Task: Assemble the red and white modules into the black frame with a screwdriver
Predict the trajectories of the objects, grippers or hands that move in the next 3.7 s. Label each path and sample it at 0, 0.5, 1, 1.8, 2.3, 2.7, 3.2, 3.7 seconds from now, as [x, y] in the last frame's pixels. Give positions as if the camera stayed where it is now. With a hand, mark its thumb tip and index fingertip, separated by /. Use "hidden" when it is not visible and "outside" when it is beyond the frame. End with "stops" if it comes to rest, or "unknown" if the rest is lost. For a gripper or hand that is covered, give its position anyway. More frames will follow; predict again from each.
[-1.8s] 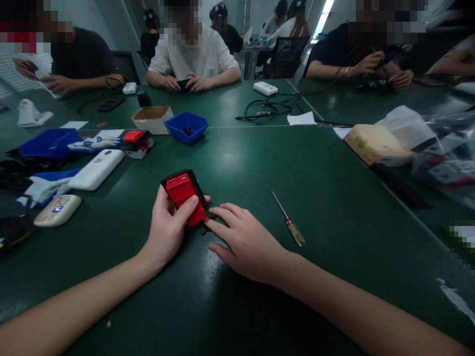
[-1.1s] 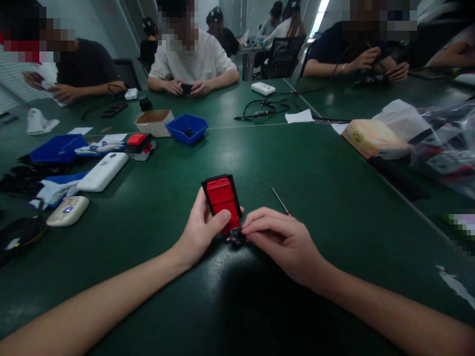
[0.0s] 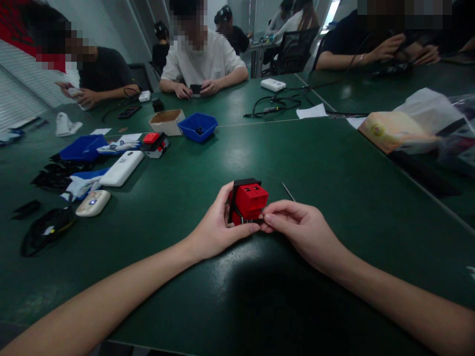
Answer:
small black bracket: [255, 222] [255, 233] [253, 227] [252, 226] [257, 227] [254, 223] stops
left hand: [262, 228]/[247, 186] [266, 243]/[250, 187] [263, 237]/[250, 187] [264, 237]/[251, 192] [262, 236]/[250, 193] [261, 232]/[248, 193] stops
right hand: [262, 219]/[261, 217] [262, 234]/[251, 235] [262, 231]/[248, 229] [263, 230]/[250, 229] [262, 230]/[265, 224] [265, 224]/[264, 223] [266, 224]/[261, 224] [266, 222]/[261, 226]

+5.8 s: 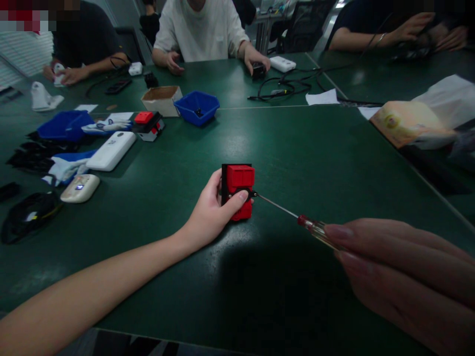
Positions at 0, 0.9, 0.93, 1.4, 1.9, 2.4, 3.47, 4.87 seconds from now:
red module in black frame: [238, 190] [241, 191] [240, 191] [241, 191] [242, 192] [242, 192] [244, 193] [247, 194]
small black bracket: [249, 195] [252, 196] [252, 196] [252, 197] [253, 199] [254, 199] [255, 200] [253, 205]
screwdriver: hidden [305, 226] [305, 224] [306, 228] [306, 230] [308, 231] [310, 236] [293, 247]
left hand: [250, 192]/[239, 175] [253, 195]/[241, 176] [253, 195]/[241, 177] [252, 196]/[242, 175] [253, 198]/[243, 174] [253, 199]/[243, 175] [255, 200]/[245, 175] [260, 209]/[248, 175]

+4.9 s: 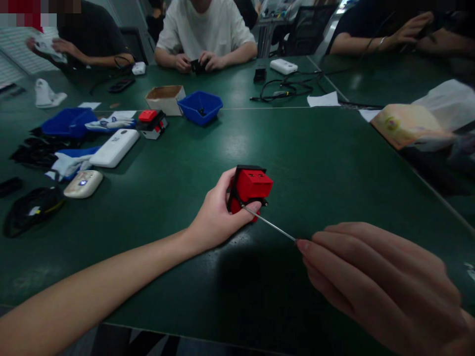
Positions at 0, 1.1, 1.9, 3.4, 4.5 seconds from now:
red module in black frame: [250, 190] [251, 188] [253, 191] [254, 190] [146, 126]
screwdriver: [296, 240] [288, 252] hidden [295, 259] [282, 198]
left hand: [263, 205]/[251, 172] [265, 206]/[253, 174] [267, 210]/[255, 175] [268, 211]/[255, 175] [160, 138]/[139, 117]
right hand: [310, 255]/[294, 249] [304, 279]/[286, 269] unknown

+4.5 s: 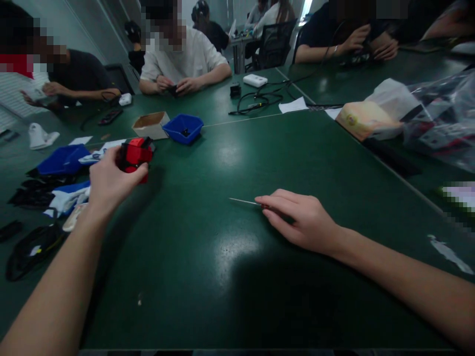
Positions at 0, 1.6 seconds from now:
red module in black frame: [136, 157] [128, 185]
left hand: [149, 166]/[129, 150] [167, 136]/[145, 128]

